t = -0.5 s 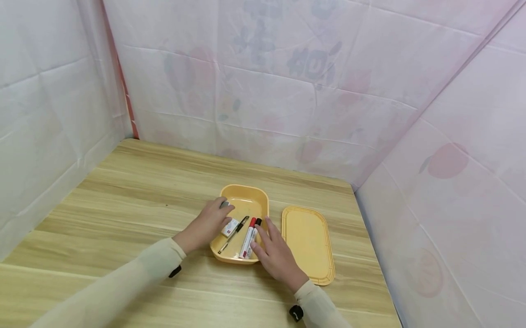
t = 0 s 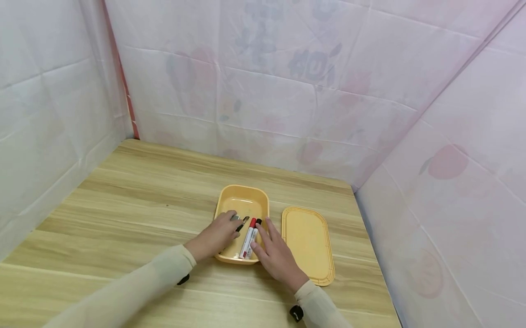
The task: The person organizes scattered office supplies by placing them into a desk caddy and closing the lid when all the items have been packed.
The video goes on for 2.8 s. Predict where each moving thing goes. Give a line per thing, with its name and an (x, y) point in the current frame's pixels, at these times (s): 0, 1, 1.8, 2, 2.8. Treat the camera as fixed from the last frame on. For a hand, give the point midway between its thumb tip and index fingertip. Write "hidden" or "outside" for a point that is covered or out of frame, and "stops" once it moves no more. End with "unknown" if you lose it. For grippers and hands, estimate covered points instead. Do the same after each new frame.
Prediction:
small gray and white stapler: (233, 220) (243, 229) (243, 233) (243, 234) (243, 240)
left hand: (245, 231) (252, 247) (253, 246) (254, 246) (261, 237)

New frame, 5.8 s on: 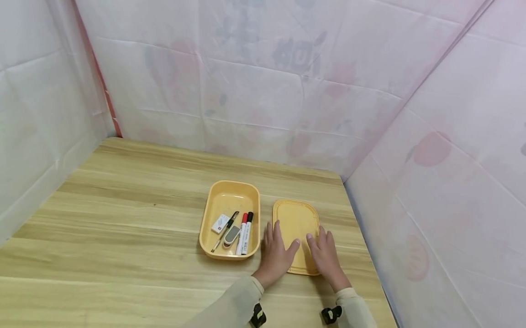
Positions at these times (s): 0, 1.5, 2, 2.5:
right hand: (322, 233) (323, 232) (327, 234) (334, 232)

